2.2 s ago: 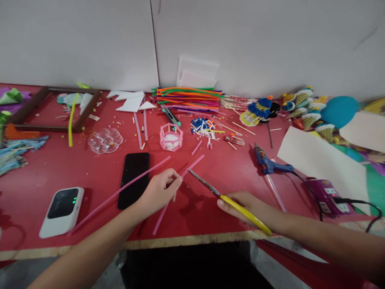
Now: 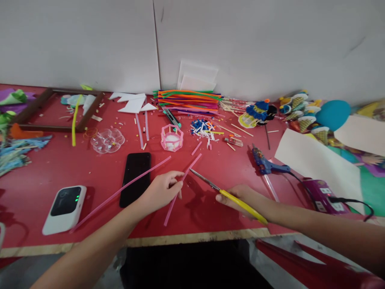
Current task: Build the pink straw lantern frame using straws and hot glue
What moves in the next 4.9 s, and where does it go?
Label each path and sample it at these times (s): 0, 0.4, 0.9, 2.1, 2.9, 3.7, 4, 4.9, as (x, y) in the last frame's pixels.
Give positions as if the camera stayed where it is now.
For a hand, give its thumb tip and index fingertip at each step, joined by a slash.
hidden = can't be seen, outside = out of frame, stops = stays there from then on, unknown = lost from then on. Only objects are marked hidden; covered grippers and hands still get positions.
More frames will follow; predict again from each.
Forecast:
scissors with yellow and red handles: (223, 192) (222, 191) (223, 193) (223, 186) (221, 194) (221, 194) (219, 198) (218, 199)
shorter pink straw: (179, 187) (175, 195) (175, 187) (183, 172) (184, 173) (181, 176) (180, 177) (179, 179)
left hand: (182, 183)/(185, 176) (181, 183)/(186, 175) (180, 175)/(179, 178) (180, 178)/(180, 175) (179, 181)/(185, 172) (177, 174)/(183, 170) (180, 176)/(181, 172) (180, 177)/(183, 172)
right hand: (212, 197)/(237, 206) (210, 198)/(237, 205) (213, 197)/(234, 206) (213, 190)/(232, 199) (212, 199)/(233, 207) (210, 201)/(233, 207) (208, 207)/(231, 211) (209, 210)/(231, 213)

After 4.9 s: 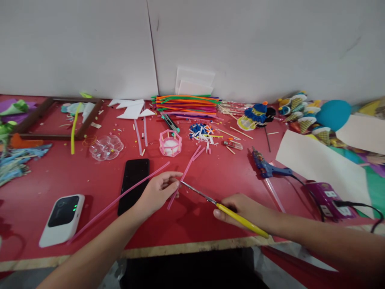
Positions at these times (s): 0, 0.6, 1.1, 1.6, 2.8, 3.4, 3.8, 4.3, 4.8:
scissors with yellow and red handles: (219, 206) (219, 206) (224, 189) (223, 188) (253, 190) (230, 203) (223, 202) stops
shorter pink straw: (179, 185) (179, 186) (185, 170) (181, 175) hidden hidden hidden hidden hidden
long pink straw: (119, 197) (119, 197) (119, 197) (119, 197) (116, 200) (163, 203) (169, 206) (167, 204) (166, 204)
left hand: (179, 184)/(182, 177) (179, 185)/(183, 179) (177, 178)/(178, 171) (178, 181)/(184, 179) (146, 179)/(149, 182) (187, 175)/(180, 180) (187, 182)/(182, 186) (184, 183)/(180, 189) (182, 182)/(178, 188)
right hand: (209, 217)/(233, 220) (210, 215)/(233, 218) (211, 193)/(235, 203) (211, 195)/(236, 206) (244, 192)/(243, 208) (220, 211)/(239, 218) (214, 211)/(233, 217) (213, 214)/(234, 217) (212, 214)/(234, 215)

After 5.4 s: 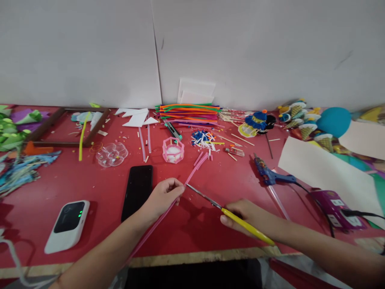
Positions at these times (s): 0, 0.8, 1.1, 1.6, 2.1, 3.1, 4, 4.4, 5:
scissors with yellow and red handles: (224, 210) (224, 211) (224, 211) (225, 211) (224, 211) (225, 214) (227, 208) (224, 197) (241, 194)
long pink straw: (168, 210) (167, 210) (166, 212) (169, 213) (169, 213) (168, 214) (143, 191) (124, 163) (119, 168)
left hand: (185, 189)/(181, 192) (184, 188)/(182, 192) (183, 189)/(181, 193) (184, 189)/(182, 193) (184, 188)/(181, 193) (186, 191)/(184, 195) (152, 162)/(152, 165) (139, 160)/(143, 161) (186, 162)/(162, 127)
right hand: (217, 220)/(236, 226) (215, 223)/(239, 224) (215, 223)/(237, 225) (214, 222)/(237, 224) (213, 222)/(237, 225) (215, 226)/(238, 229) (220, 218)/(234, 213) (222, 205)/(230, 194) (210, 165)/(204, 167)

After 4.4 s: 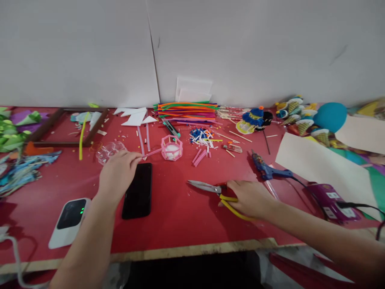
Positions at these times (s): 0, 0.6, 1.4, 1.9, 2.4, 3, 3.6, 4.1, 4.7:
scissors with yellow and red handles: (223, 193) (212, 186) stops
pink straw lantern frame: (171, 149) (171, 149) (187, 170) (184, 178) (183, 176) (168, 163) (170, 161) (179, 167) (181, 170)
small cut pink straw piece: hidden hidden hidden hidden hidden hidden (201, 153) (193, 159) (187, 167)
left hand: (138, 158)/(142, 159) (184, 160)/(160, 126) (196, 197)/(181, 153) (198, 202)/(182, 157) (198, 198)/(180, 158) (184, 173)/(164, 150) (184, 172)/(164, 151) (189, 180)/(174, 154) (190, 184)/(176, 155)
right hand: (220, 201)/(228, 190) (207, 161)/(201, 163) (196, 186)/(194, 162) (196, 191)/(191, 166) (196, 188)/(192, 166) (204, 161)/(198, 160) (202, 152)/(197, 154) (188, 153)/(194, 156) (181, 162)/(186, 164)

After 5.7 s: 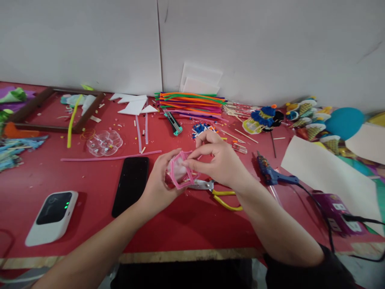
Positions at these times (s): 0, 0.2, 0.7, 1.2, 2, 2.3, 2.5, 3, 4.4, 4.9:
blue hot glue gun: (268, 170) (268, 170) (268, 170) (268, 170) (268, 170) (268, 170) (268, 170) (268, 170) (291, 169) (221, 202)
left hand: (191, 185)/(179, 153) (191, 185)/(178, 153) (195, 190)/(181, 155) (194, 192)/(179, 156) (195, 192)/(179, 157) (195, 192)/(178, 156) (194, 192)/(178, 157) (195, 190)/(179, 156) (191, 184)/(175, 152) (191, 186)/(180, 155)
right hand: (182, 161)/(186, 164) (182, 164)/(190, 156) (189, 199)/(172, 152) (189, 195)/(172, 154) (191, 196)/(174, 154) (192, 196)/(175, 154) (191, 195)/(173, 156) (191, 198)/(173, 154) (263, 174)/(258, 163) (220, 202)/(214, 192)

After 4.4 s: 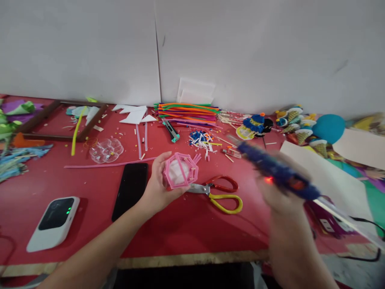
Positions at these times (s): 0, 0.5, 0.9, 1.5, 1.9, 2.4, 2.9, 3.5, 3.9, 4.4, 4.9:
blue hot glue gun: (277, 171) (214, 202) (212, 199) (214, 198) (214, 198) (213, 201) (216, 198) (223, 189) (222, 189) (222, 188) (226, 185)
left hand: (188, 187)/(172, 157) (188, 189)/(177, 160) (186, 192)/(179, 162) (187, 192)/(180, 161) (187, 192)/(180, 161) (187, 192)/(179, 162) (188, 189)/(179, 161) stops
right hand: (252, 175)/(247, 166) (215, 204)/(209, 194) (213, 204)/(208, 195) (214, 203)/(210, 196) (214, 203)/(211, 196) (213, 205)/(205, 194) (216, 203)/(210, 194) (221, 192)/(217, 186) (221, 192)/(218, 187) (220, 191)/(220, 189) (223, 187)/(223, 187)

